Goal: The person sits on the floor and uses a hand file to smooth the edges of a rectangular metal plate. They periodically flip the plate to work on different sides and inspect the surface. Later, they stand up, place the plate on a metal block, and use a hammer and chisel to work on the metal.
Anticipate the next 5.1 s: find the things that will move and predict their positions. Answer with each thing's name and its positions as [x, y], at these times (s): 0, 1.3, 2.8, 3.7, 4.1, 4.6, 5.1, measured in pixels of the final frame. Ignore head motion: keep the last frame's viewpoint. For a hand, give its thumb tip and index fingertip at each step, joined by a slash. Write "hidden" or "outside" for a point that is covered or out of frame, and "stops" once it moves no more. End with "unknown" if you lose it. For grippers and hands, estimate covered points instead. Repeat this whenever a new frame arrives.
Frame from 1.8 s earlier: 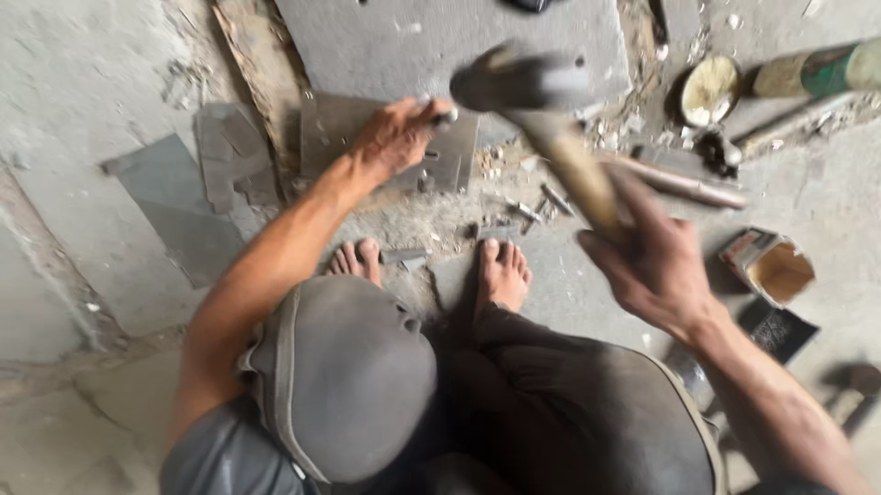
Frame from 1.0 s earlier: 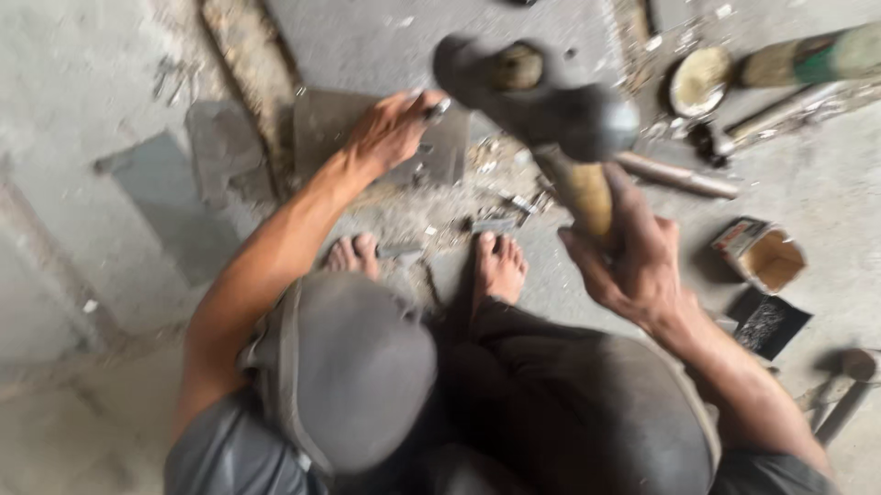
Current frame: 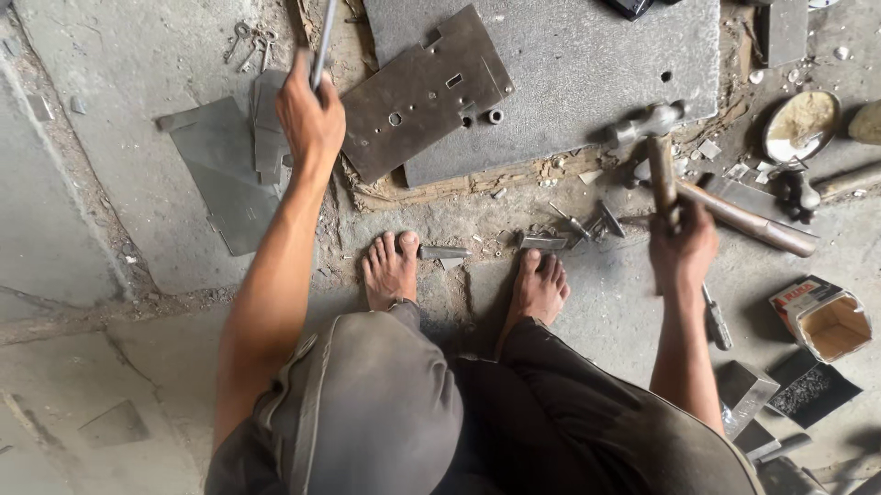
long steel punch rod: [324, 44] [321, 81] [311, 113] [308, 130] stops
short tapered steel chisel: [442, 253] [442, 253] [474, 271] [503, 270] [497, 260] [493, 250] [497, 251]
left hand: [325, 67]/[323, 60] [326, 99]/[316, 96] [322, 111]/[310, 106] [322, 121]/[307, 124] stops
right hand: [658, 214]/[672, 201] [561, 249]/[562, 241] [495, 286]/[481, 264] [498, 272]/[506, 259] [495, 266]/[500, 254] [493, 259]/[495, 245] [499, 259]/[502, 246]

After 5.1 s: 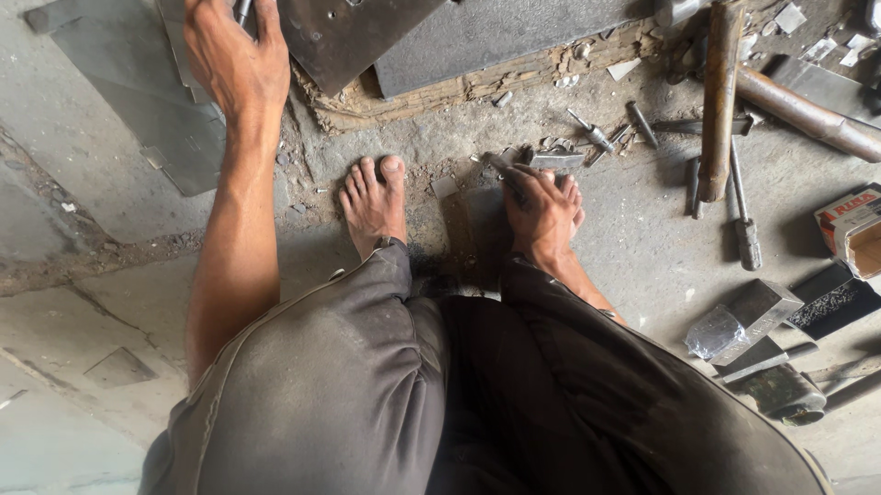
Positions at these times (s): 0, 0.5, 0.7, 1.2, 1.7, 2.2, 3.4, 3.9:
short tapered steel chisel: [505, 176] [518, 183] [509, 179] [527, 184] [502, 187] [492, 186] [504, 176] [525, 186]
right hand: [507, 185]/[511, 169] [513, 187]/[515, 171] [505, 185]/[509, 168] [521, 192]/[523, 178] [499, 195]/[499, 181] [499, 209]/[478, 184] [518, 182]/[512, 166] [524, 191]/[523, 178]

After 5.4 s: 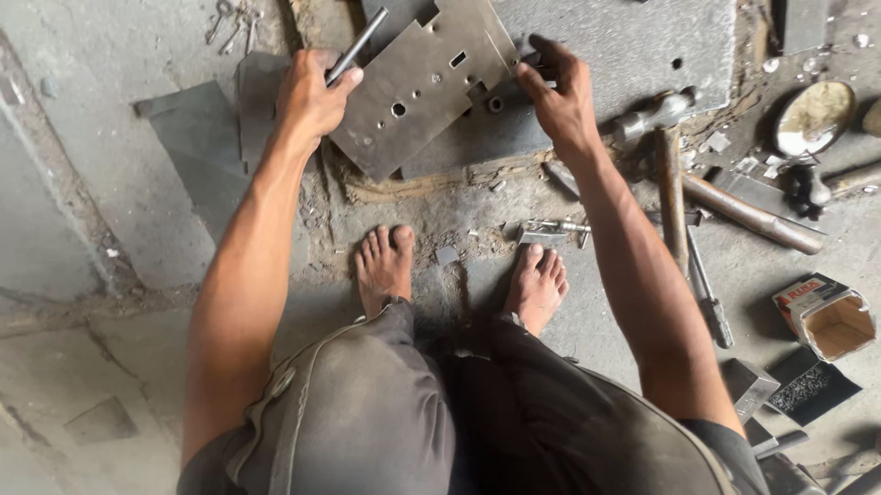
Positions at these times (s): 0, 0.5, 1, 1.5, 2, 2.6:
ball-peen hammer with wooden handle: [670, 182] [670, 182] [670, 182] [670, 182] [661, 215] [780, 328]
rectangular metal plate with cutouts: [420, 83] [441, 87] [449, 89] [443, 80] stops
long steel punch rod: [355, 47] [370, 39] [437, 37] [473, 44] [527, 84] [523, 86]
left hand: [359, 69]/[336, 62] [375, 51]/[360, 55] [434, 27]/outside [489, 63]/[492, 55] [514, 82]/[523, 79] [511, 80]/[522, 73]
right hand: [524, 70]/[532, 42] [531, 78]/[537, 83] [538, 58]/[537, 72] [565, 69]/[568, 66] [641, 241]/[656, 212] [660, 334]/[715, 262]

